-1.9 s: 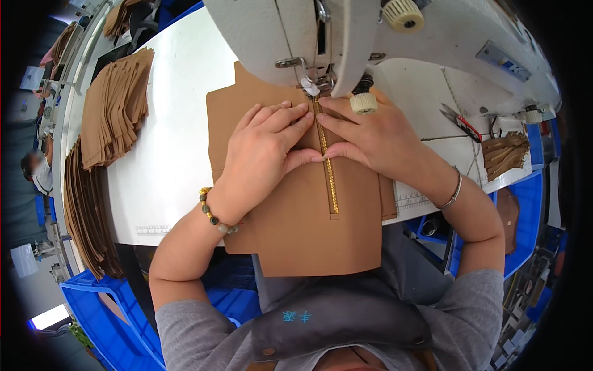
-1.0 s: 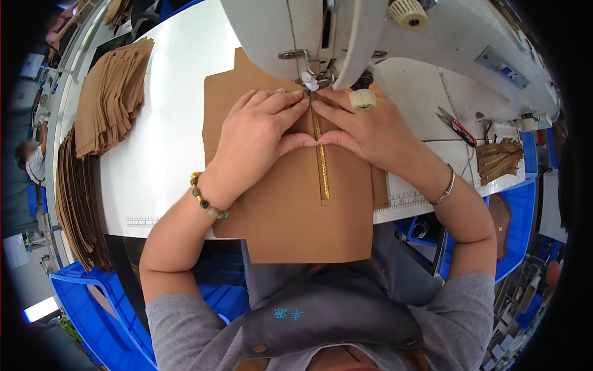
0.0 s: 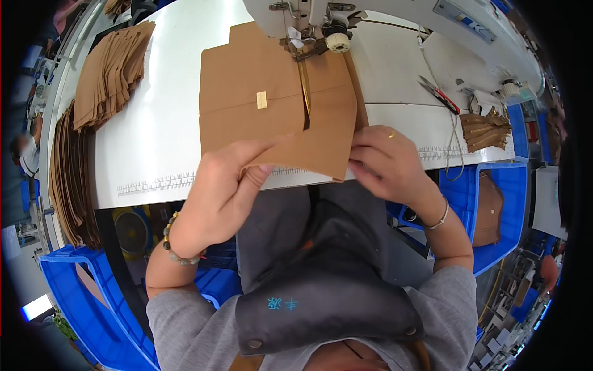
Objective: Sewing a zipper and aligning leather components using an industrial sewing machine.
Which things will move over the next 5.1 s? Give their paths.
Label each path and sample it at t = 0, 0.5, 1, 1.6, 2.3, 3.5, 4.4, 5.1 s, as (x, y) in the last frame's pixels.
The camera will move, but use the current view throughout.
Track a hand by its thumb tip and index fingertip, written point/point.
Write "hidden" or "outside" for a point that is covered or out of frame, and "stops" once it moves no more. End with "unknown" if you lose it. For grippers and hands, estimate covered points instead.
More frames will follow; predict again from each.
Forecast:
brown leather panel with gold zipper: (283, 104) (278, 104) (277, 102) (278, 108) (281, 110) (283, 124) stops
left hand: (265, 177)/(285, 141) (268, 161)/(274, 134) (266, 162)/(279, 137) (276, 192)/(298, 152) (284, 185)/(302, 153) (315, 219)/(309, 169) (305, 169)/(300, 108) (305, 171)/(296, 108)
right hand: (351, 162)/(352, 152) (334, 167)/(328, 157) (336, 170)/(332, 160) (325, 189)/(317, 171) (316, 199)/(309, 178) (354, 206)/(349, 193) (328, 187)/(322, 166) (322, 167)/(298, 95)

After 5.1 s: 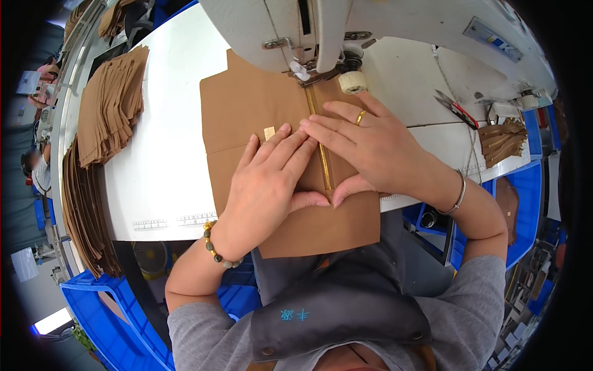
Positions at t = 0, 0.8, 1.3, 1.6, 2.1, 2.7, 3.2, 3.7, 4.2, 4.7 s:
brown leather panel with gold zipper: (295, 150) (292, 137) (290, 123) (289, 120) (286, 103) (277, 82) (275, 81) (275, 77) stops
left hand: (322, 202)/(309, 137) (317, 175)/(308, 113) (312, 154)/(301, 100) (317, 173)/(311, 134) (313, 147)/(306, 112) (313, 131)/(306, 97) (314, 129)/(304, 94) (318, 140)/(306, 98) (316, 133)/(301, 94) (316, 129)/(303, 93)
right hand: (338, 196)/(310, 125) (337, 186)/(327, 127) (330, 171)/(322, 122) (336, 183)/(329, 141) (330, 158)/(326, 121) (329, 135)/(318, 96) (329, 129)/(317, 91) (330, 122)/(322, 98) (324, 127)/(320, 97) (324, 124)/(319, 94)

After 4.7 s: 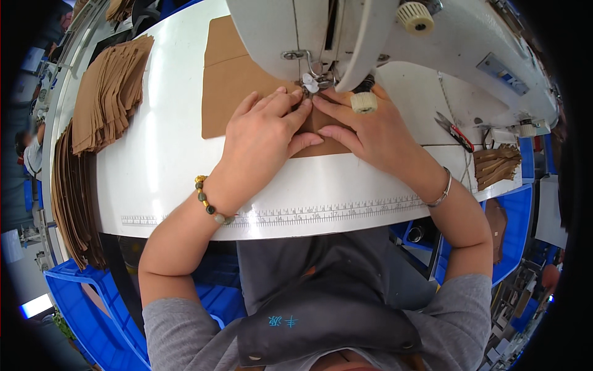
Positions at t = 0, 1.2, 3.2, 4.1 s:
brown leather panel with gold zipper: (281, 82) (357, 92) (362, 105) (380, 123)
left hand: (315, 140)/(305, 102) (309, 144)/(302, 109) (319, 118)/(332, 97) (306, 147)/(333, 116)
right hand: (323, 135)/(322, 104) (333, 153)/(336, 141) unknown

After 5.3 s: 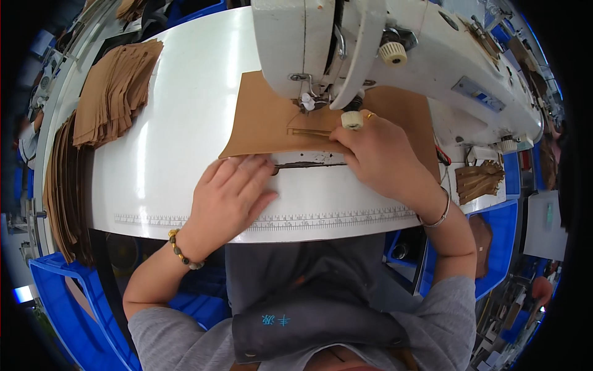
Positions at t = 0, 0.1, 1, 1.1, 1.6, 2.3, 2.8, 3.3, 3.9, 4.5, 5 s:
brown leather panel with gold zipper: (332, 121) (332, 120) (323, 105) (322, 105) (320, 108) (322, 115) (327, 110) (331, 109) (336, 110) (338, 123) (342, 123)
left hand: (266, 192)/(269, 169) (257, 175)/(258, 155) (301, 86)/(298, 69) (298, 86)/(293, 68) (290, 82)/(284, 69) (239, 78)/(231, 55) (272, 130)/(286, 118) (282, 118)/(292, 110) (279, 121)/(301, 108) (280, 158)/(301, 131) (299, 156)/(303, 123)
right hand: (342, 151)/(339, 141) (342, 152)/(345, 148) (346, 131)/(331, 117) (346, 136)/(332, 121) (329, 132)/(326, 123) (331, 160)/(321, 123) (361, 132)/(352, 116) (381, 134)/(375, 119) (375, 141)/(371, 126) (339, 187)/(338, 132) (345, 189)/(342, 125)

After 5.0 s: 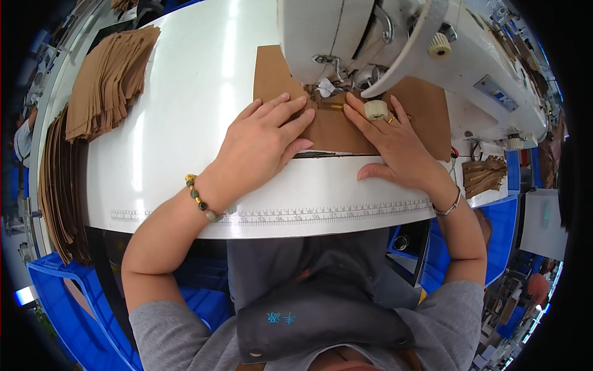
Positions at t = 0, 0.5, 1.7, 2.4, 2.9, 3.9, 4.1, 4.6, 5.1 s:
brown leather panel with gold zipper: (350, 111) (348, 107) (338, 100) (337, 99) (354, 108) (359, 108) stops
left hand: (305, 145)/(309, 110) (314, 142)/(319, 110) (322, 140)/(316, 114) (318, 140)/(315, 114) (312, 142)/(318, 112) (302, 137)/(304, 113) (302, 135)/(302, 112) (302, 131)/(299, 113) (295, 124)/(295, 108)

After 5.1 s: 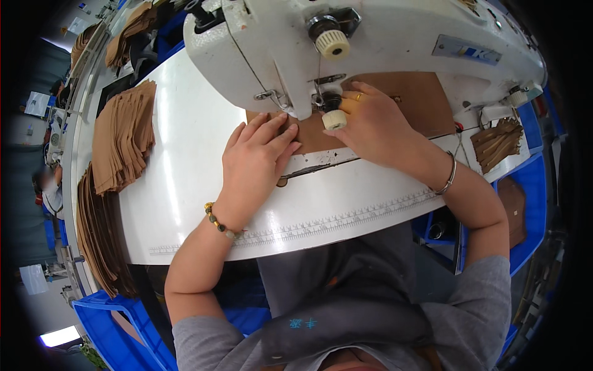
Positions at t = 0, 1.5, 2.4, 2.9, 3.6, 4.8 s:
brown leather panel with gold zipper: (352, 111) (346, 184) (349, 181) (349, 166) (347, 171) (372, 160)
left hand: (293, 143)/(289, 128) (306, 179)/(295, 137) (310, 179)/(300, 134) (271, 205)/(278, 177) (312, 238)/(318, 227) (329, 240)/(331, 220)
right hand: (328, 133)/(333, 116) (326, 176)/(323, 130) (327, 175)/(319, 126) (344, 254)/(328, 233) (370, 254)/(342, 235) (414, 169)/(404, 159)

